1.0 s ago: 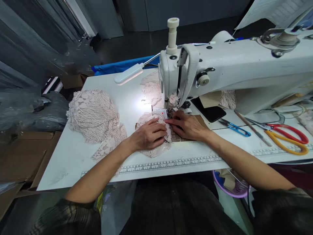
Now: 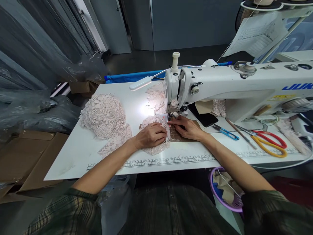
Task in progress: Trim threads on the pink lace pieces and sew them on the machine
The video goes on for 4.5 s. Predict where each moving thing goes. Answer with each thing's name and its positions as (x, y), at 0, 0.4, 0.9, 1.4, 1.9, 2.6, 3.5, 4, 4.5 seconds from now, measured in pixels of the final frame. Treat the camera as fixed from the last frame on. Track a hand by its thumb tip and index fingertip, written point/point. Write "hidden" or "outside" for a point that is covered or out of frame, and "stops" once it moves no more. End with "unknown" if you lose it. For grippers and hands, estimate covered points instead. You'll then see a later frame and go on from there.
left hand: (165, 138)/(167, 139) (166, 138)/(167, 138) (165, 137)/(166, 134) (164, 132)/(165, 126) (165, 133)/(166, 125) (166, 133)/(166, 125) (166, 129)/(168, 122) stops
right hand: (176, 127)/(168, 123) (176, 129)/(167, 126) (176, 134)/(166, 133) (176, 134)/(166, 133) stops

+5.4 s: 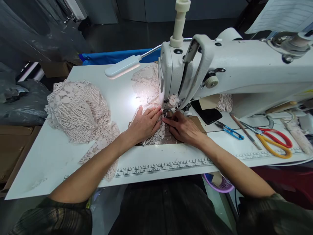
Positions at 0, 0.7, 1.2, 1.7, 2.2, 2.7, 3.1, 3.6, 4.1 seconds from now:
pink lace piece: (151, 124) (152, 120) (152, 121) (151, 120) (151, 121) (150, 122) (151, 119) (149, 115) (150, 117)
left hand: (161, 122)/(163, 113) (159, 131)/(163, 126) (161, 127)/(163, 128) (163, 131)/(165, 132) (164, 134)/(164, 134) (163, 142)/(164, 139) (163, 140)/(165, 138) (163, 136)/(165, 132) (160, 132)/(165, 129)
right hand: (171, 126)/(163, 121) (177, 121)/(169, 117) (177, 121)/(169, 117) (174, 127)/(165, 121) (175, 127)/(164, 124) (174, 128)/(164, 124) (174, 129)/(164, 125) (171, 126)/(164, 120) (181, 119)/(175, 119)

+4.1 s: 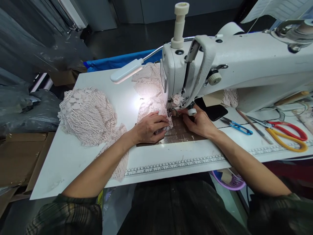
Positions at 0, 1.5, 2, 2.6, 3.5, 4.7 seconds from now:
pink lace piece: (154, 117) (154, 114) (153, 114) (153, 114) (153, 115) (152, 109)
left hand: (166, 131)/(170, 128) (169, 124)/(171, 123) (169, 124)/(169, 125) (169, 124)/(170, 126) (171, 133)/(171, 130) (165, 127)/(167, 120)
right hand: (185, 117)/(179, 118) (183, 120)/(174, 117) (182, 120)/(174, 117) (179, 122)/(171, 118) (178, 126)/(169, 121) (177, 124)/(169, 119)

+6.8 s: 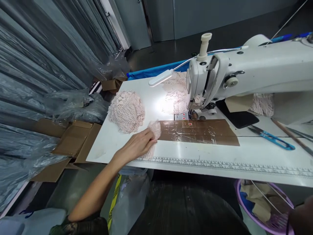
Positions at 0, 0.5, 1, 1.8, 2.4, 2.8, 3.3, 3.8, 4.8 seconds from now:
pink lace piece: (151, 138) (175, 144) (178, 135) (208, 144) (204, 136) (168, 139) (170, 135) (171, 128) (173, 129)
left hand: (158, 142)/(154, 145) (183, 128)/(180, 127) (180, 126)/(175, 127) (177, 137)/(186, 135) (186, 137)/(191, 136) (175, 115)/(174, 123) (184, 119)/(184, 118) (183, 110)/(183, 107) (177, 140)/(179, 139)

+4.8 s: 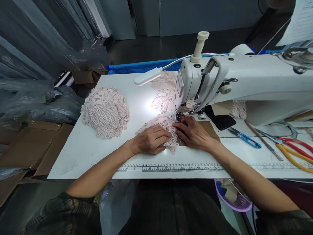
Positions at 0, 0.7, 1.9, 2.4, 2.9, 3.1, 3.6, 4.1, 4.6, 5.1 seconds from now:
left hand: (166, 145)/(168, 144) (168, 147)/(171, 144) (172, 146)/(175, 141) (172, 148)/(174, 143) (172, 148)/(174, 144) (173, 154)/(176, 141) (172, 140)/(172, 130) (171, 140)/(175, 128) (173, 139)/(173, 127) (174, 133)/(175, 122)
right hand: (178, 132)/(173, 126) (183, 130)/(176, 123) (185, 144)/(175, 145) (185, 134)/(175, 129) (186, 137)/(175, 133) (185, 138)/(174, 135) (184, 139)/(174, 136) (184, 139)/(174, 136) (184, 139)/(175, 136) (185, 136)/(176, 132)

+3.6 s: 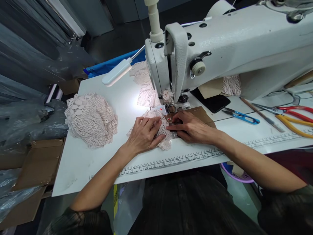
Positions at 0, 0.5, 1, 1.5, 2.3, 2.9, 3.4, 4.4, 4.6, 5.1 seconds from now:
left hand: (164, 136)/(163, 124) (163, 136)/(165, 122) (165, 134)/(163, 122) (165, 128)/(165, 115) (165, 127)/(166, 114) (165, 127)/(166, 116) (165, 127)/(166, 116) (166, 128)/(168, 118) (166, 127)/(167, 117) (166, 123)/(166, 113)
right hand: (176, 132)/(166, 130) (176, 132)/(166, 130) (176, 132)/(167, 130) (177, 128)/(167, 126) (176, 127)/(168, 126) (177, 128)/(166, 126) (177, 128)/(166, 126) (176, 129)/(166, 125) (176, 128)/(166, 125) (175, 124)/(167, 121)

